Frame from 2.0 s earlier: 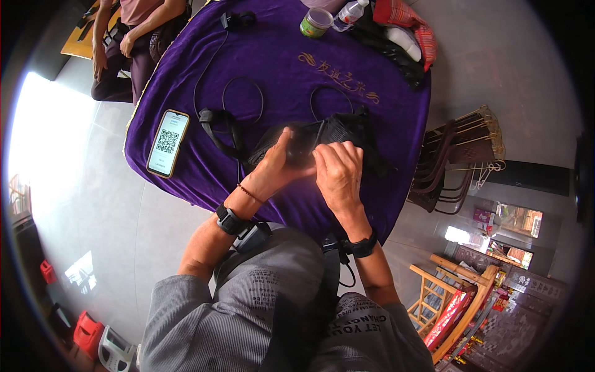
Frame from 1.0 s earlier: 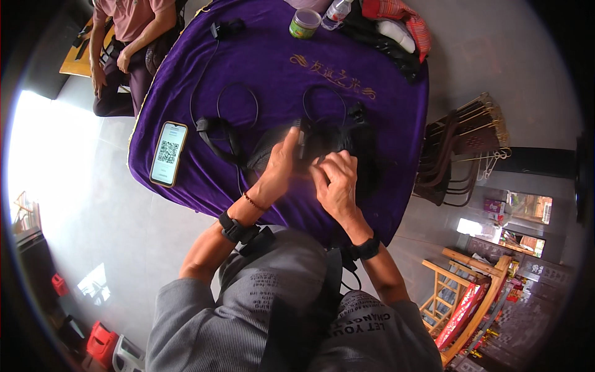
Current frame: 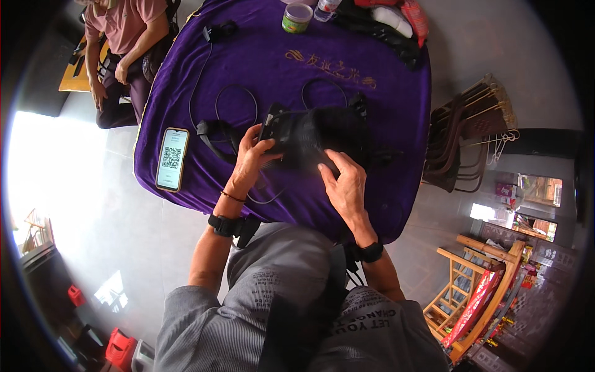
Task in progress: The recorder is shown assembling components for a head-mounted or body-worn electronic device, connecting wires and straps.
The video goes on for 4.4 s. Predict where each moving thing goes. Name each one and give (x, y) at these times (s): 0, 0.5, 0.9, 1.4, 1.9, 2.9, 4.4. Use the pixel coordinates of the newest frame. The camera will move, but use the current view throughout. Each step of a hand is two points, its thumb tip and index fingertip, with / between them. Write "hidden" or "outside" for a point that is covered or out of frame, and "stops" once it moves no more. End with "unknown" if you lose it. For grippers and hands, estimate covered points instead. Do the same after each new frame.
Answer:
black cap with mounted camera device: (314, 137) (313, 143) (314, 143) (313, 144) (313, 146) (312, 151) (351, 137)
left hand: (269, 132)/(270, 124) (266, 147)/(269, 128) (265, 147)/(269, 129) (267, 146)/(268, 129) (255, 137)/(266, 130) (269, 133)/(264, 129) (321, 107)/(327, 97)
right hand: (322, 162)/(327, 148) (312, 175)/(315, 160) (311, 175)/(314, 160) unknown

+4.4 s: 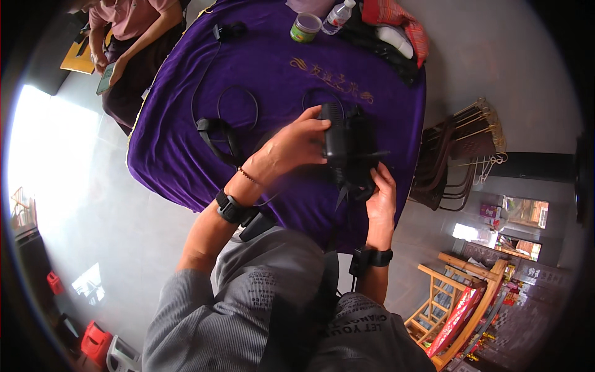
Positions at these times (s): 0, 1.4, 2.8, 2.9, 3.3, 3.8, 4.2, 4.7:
black cap with mounted camera device: (348, 149) (345, 148) (316, 150) (316, 150) (317, 152) (330, 146) stops
left hand: (323, 117)/(329, 108) (323, 117)/(337, 111) (285, 137)/(288, 132) (285, 139)/(287, 132) (282, 135)/(288, 134) (275, 129)/(285, 132) (272, 150)/(274, 131) (273, 129)/(283, 133)
right hand: (373, 167)/(369, 156) (371, 168)/(369, 158) (320, 178)/(322, 167) (320, 178)/(322, 167) (321, 176)/(324, 164) (290, 146)/(294, 130) (280, 136)/(282, 137) (294, 142)/(294, 137)

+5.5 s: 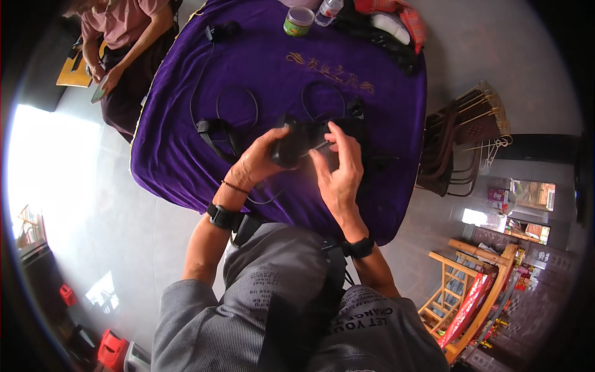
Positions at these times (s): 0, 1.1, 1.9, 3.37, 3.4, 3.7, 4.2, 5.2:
black cap with mounted camera device: (314, 142) (336, 134) (330, 136) (322, 141) (322, 141) (319, 145) (316, 150) (312, 147)
left hand: (281, 126)/(293, 133) (287, 113)/(297, 129) (284, 119)/(296, 127) (299, 154)/(301, 137) (303, 164)/(299, 136) (299, 131)/(313, 144) (282, 135)/(301, 134) (284, 132)/(299, 141)
right hand: (315, 149)/(331, 122) (307, 159)/(315, 161) (301, 161)/(307, 162) (319, 161)/(320, 161) (319, 161)/(320, 161) (320, 156)/(321, 156) (326, 150)/(323, 119) (301, 157)/(304, 157)

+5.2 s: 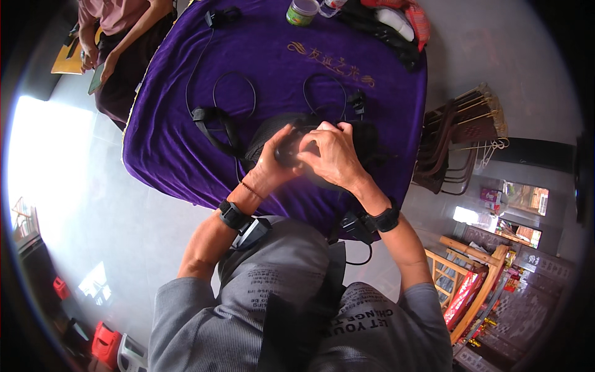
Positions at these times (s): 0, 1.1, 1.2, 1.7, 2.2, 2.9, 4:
black cap with mounted camera device: (311, 139) (309, 75) (312, 72) (286, 81) (303, 82) stops
left hand: (283, 124)/(299, 133) (267, 32)/(277, 38) (271, 27)/(280, 32) (255, 43)/(256, 46) (297, 128)/(300, 109) (280, 142)/(280, 138) (276, 144)/(275, 137)
right hand: (300, 150)/(304, 150) (392, 169)/(399, 157) (394, 176)/(401, 166) (380, 194)/(386, 186) (360, 188)/(364, 183) (318, 181)/(322, 171) (308, 188)/(320, 166)

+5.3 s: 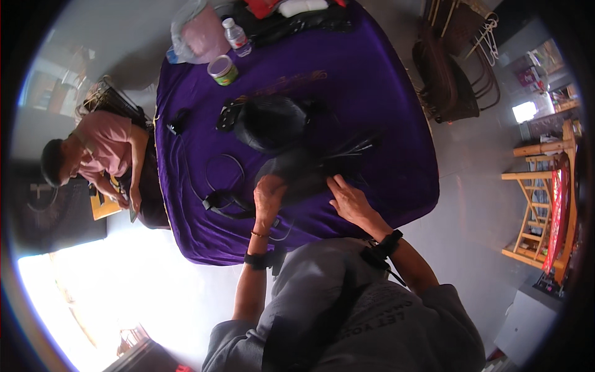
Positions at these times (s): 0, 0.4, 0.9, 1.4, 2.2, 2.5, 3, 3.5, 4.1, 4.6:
black cap with mounted camera device: (267, 123) (267, 123) (267, 123) (267, 123) (271, 121) (273, 120) (247, 133) (296, 195) (294, 206) (296, 209)
left hand: (282, 185)/(279, 180) (285, 184)/(281, 179) (286, 184)/(282, 179) (286, 185)/(282, 179) (239, 128)/(217, 113) (239, 124)/(222, 115) (220, 153)/(221, 147) (274, 185)/(263, 161) (282, 204)/(266, 164) (285, 205)/(278, 171)
right hand: (332, 200)/(329, 178) (335, 198)/(331, 176) (334, 198)/(331, 176) (334, 198)/(330, 177) (334, 200)/(332, 179) (335, 199)/(334, 178) (339, 190)/(335, 166) (336, 151)/(321, 152) (310, 188)/(303, 190) (312, 192)/(301, 189)

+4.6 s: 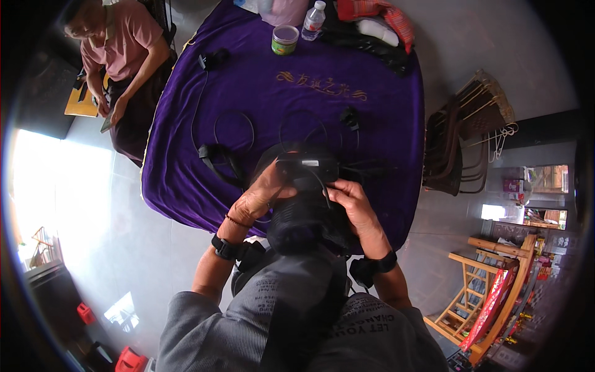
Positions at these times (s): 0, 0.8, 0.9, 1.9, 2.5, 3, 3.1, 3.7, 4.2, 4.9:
left hand: (296, 189)/(299, 156) (300, 188)/(305, 169) (300, 187)/(305, 170) (301, 184)/(304, 165) (297, 185)/(306, 167) (300, 184)/(308, 166) (302, 184)/(305, 168) (286, 179)/(294, 160) stops
right hand: (326, 189)/(315, 181) (326, 192)/(318, 187) (326, 192)/(318, 187) (328, 175)/(328, 165) (327, 173)/(328, 159) (328, 172)/(330, 158) (327, 173)/(329, 159) (328, 176)/(330, 163) stops

